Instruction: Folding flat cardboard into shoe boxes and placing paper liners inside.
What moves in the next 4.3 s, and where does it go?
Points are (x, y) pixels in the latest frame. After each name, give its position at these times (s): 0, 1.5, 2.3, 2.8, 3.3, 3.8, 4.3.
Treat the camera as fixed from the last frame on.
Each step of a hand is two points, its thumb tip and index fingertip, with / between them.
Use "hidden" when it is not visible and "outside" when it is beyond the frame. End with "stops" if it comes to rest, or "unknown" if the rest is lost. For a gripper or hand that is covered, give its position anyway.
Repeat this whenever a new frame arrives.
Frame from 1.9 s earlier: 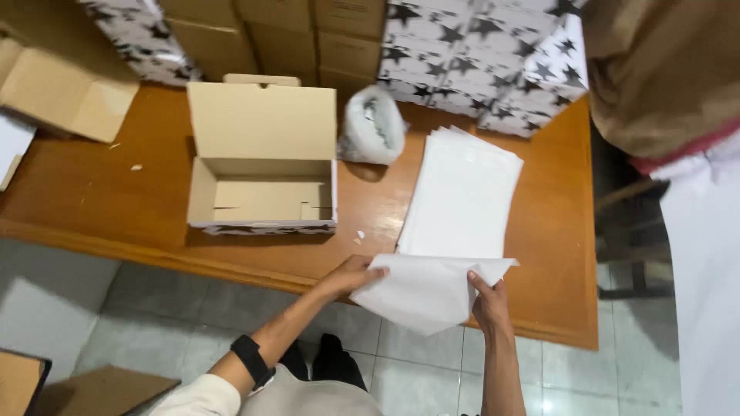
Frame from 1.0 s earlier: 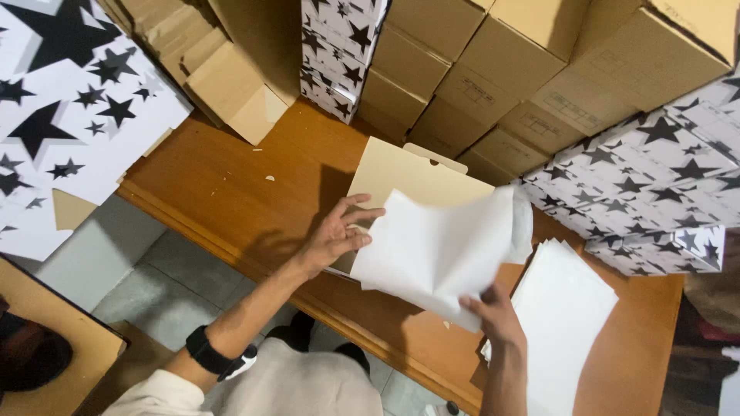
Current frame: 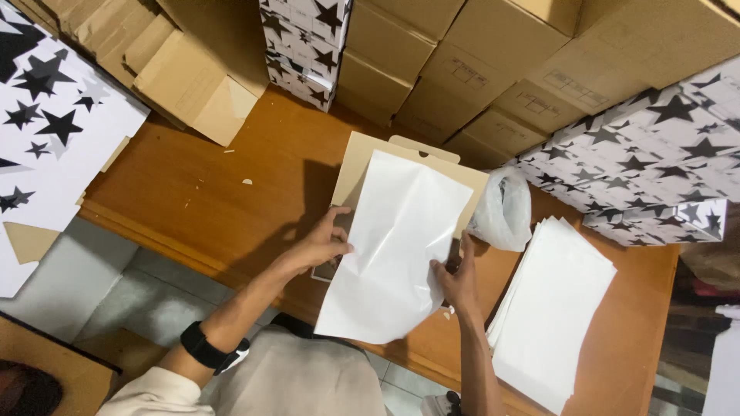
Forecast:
white paper liner sheet: (391, 245) (373, 254) (376, 246) (383, 250) (387, 242) (378, 243) (389, 242)
left hand: (353, 250)/(348, 211) (343, 259)/(355, 237) (365, 271)/(373, 258) (372, 265)/(377, 235) (371, 261)/(369, 229) (353, 259)/(352, 227) (372, 251)/(372, 226)
right hand: (435, 262)/(465, 232) (399, 261)/(393, 240) (394, 235)/(396, 229) (397, 233)/(404, 230) (395, 268)/(392, 254) (384, 271)/(379, 245) (405, 258)/(410, 242)

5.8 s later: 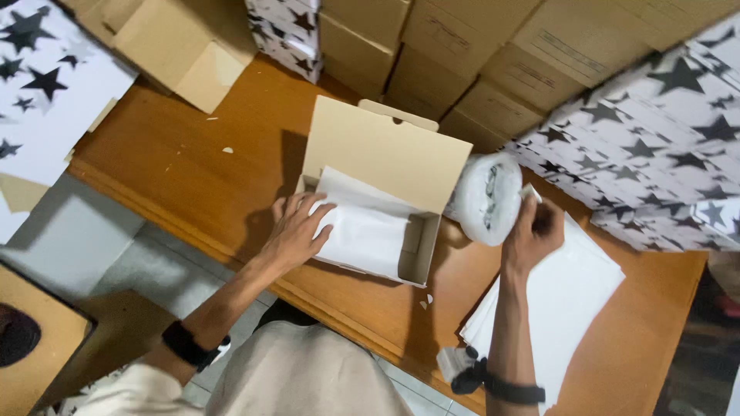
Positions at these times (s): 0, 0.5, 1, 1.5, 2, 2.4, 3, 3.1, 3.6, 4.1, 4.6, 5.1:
white paper liner sheet: (363, 229) (367, 236) (365, 230) (365, 230) (365, 230) (365, 230) (365, 230) (365, 230) (365, 230) (365, 230) (349, 233) (332, 238)
small silica gel packet: (530, 193) (404, 228) (379, 223) (356, 217) (334, 212) stops
left hand: (330, 228)/(331, 206) (345, 230)/(337, 218) (322, 262)/(299, 185) (308, 255)/(302, 197) (290, 228)/(301, 200) (290, 226)/(293, 219) (296, 225)/(296, 200) (303, 245)/(295, 198) (290, 229)/(297, 199) (300, 220)/(307, 192) (304, 226)/(308, 195) (308, 227)/(320, 198)
right hand: (520, 196)/(519, 198) (408, 232)/(407, 211) (400, 284)/(413, 272) (398, 277)/(411, 252) (399, 293)/(396, 284) (398, 291)/(398, 275) (385, 292)/(393, 266) (372, 285)/(375, 268) (380, 275)/(423, 250) (378, 295)/(382, 284) (306, 279)/(306, 249) (393, 287)/(416, 269)

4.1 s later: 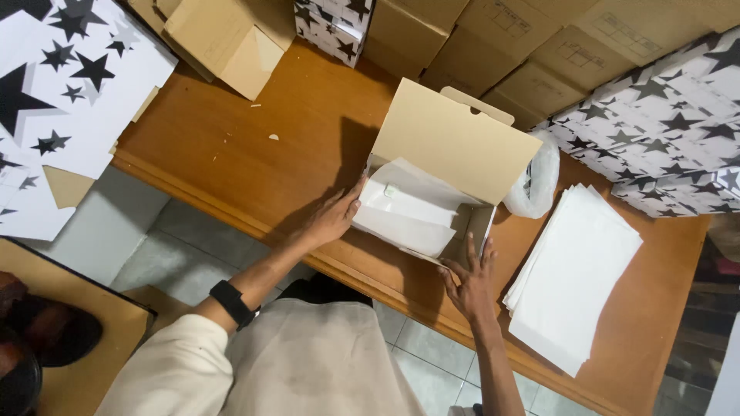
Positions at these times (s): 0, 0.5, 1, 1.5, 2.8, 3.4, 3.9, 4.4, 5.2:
star-patterned shoe box: (430, 194) (433, 197) (432, 199) (430, 198) (428, 196) (422, 215) stops
left hand: (358, 202)/(362, 175) (363, 209)/(363, 178) (361, 210)/(371, 181) (371, 227)/(367, 186) (396, 134)/(376, 101) (373, 238)/(368, 193) (376, 166)/(389, 155) (368, 195)/(379, 167) (379, 236)/(382, 189)
right hand: (439, 270)/(440, 261) (368, 259)/(369, 230) (446, 263)/(467, 246) (446, 254)/(461, 243) (515, 187)/(536, 170) (455, 267)/(476, 249) (468, 238)/(488, 221) (478, 259)/(522, 240) (432, 265)/(476, 243)

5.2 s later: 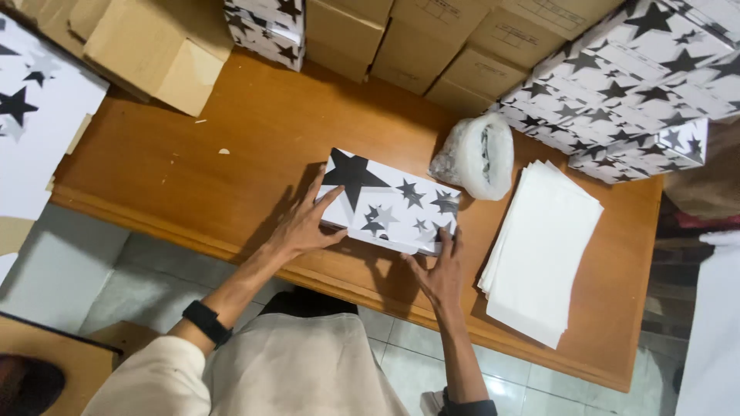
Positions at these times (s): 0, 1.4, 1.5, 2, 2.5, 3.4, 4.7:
star-patterned shoe box: (390, 203) (390, 191) (390, 191) (390, 193) (390, 193) (387, 191) (465, 247)
left hand: (345, 235)/(342, 187) (349, 216)/(356, 193) (349, 219)/(355, 193) (360, 223)/(353, 188) (364, 231)/(351, 187) (366, 228)/(349, 185) (438, 290)/(416, 242)
right hand: (404, 256)/(445, 228) (405, 244)/(417, 225) (403, 245)/(418, 224) (385, 243)/(387, 230) (382, 246)/(382, 229) (383, 232)/(388, 222) (458, 309)/(459, 278)

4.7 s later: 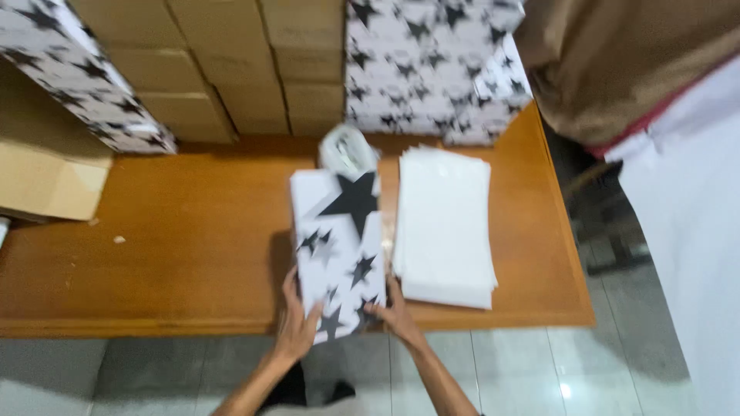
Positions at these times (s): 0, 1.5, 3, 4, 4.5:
star-patterned shoe box: (339, 252) (530, 63) (570, 58) stops
plain brown cardboard box blank: (49, 173) (49, 173) (49, 173) (75, 179) (109, 263)
left hand: (321, 299)/(293, 263) (524, 136)/(487, 105) (412, 183)/(378, 155) (51, 199)/(38, 211) outside/(9, 284)
right hand: (366, 312)/(371, 283) (553, 103)/(559, 111) (466, 155)/(503, 144) (132, 201)/(144, 177) (156, 186)/(175, 186)

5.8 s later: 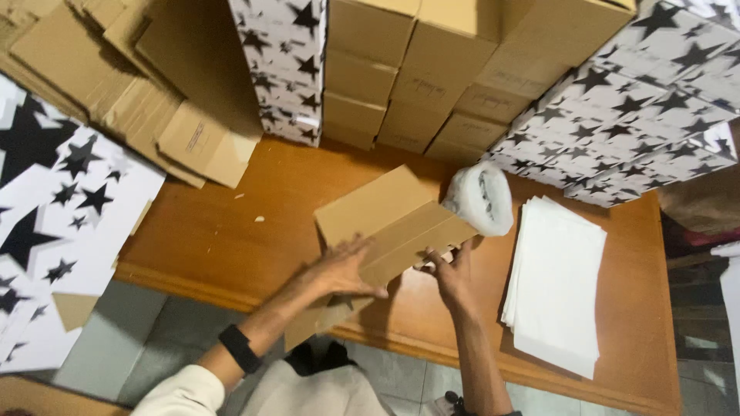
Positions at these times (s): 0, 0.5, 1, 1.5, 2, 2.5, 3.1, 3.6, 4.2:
plain brown cardboard box blank: (382, 237) (365, 227) (365, 219) (402, 246) (412, 252) (398, 237) (386, 237) (377, 230) (377, 242)
left hand: (383, 294)/(369, 237) (384, 283)/(380, 247) (387, 263)/(380, 241) (365, 215)/(373, 203) (377, 206)/(377, 191) (345, 242)/(376, 219) (375, 237)/(377, 230) (334, 241)/(310, 216) (339, 248)/(313, 217)
right hand: (429, 250)/(453, 227) (425, 263)/(446, 242) (410, 274)/(426, 247) (455, 258)/(459, 226) (471, 285)/(468, 256) (461, 262)/(460, 240) (425, 268)/(425, 262) (431, 251)/(415, 252) (405, 292)/(420, 248)

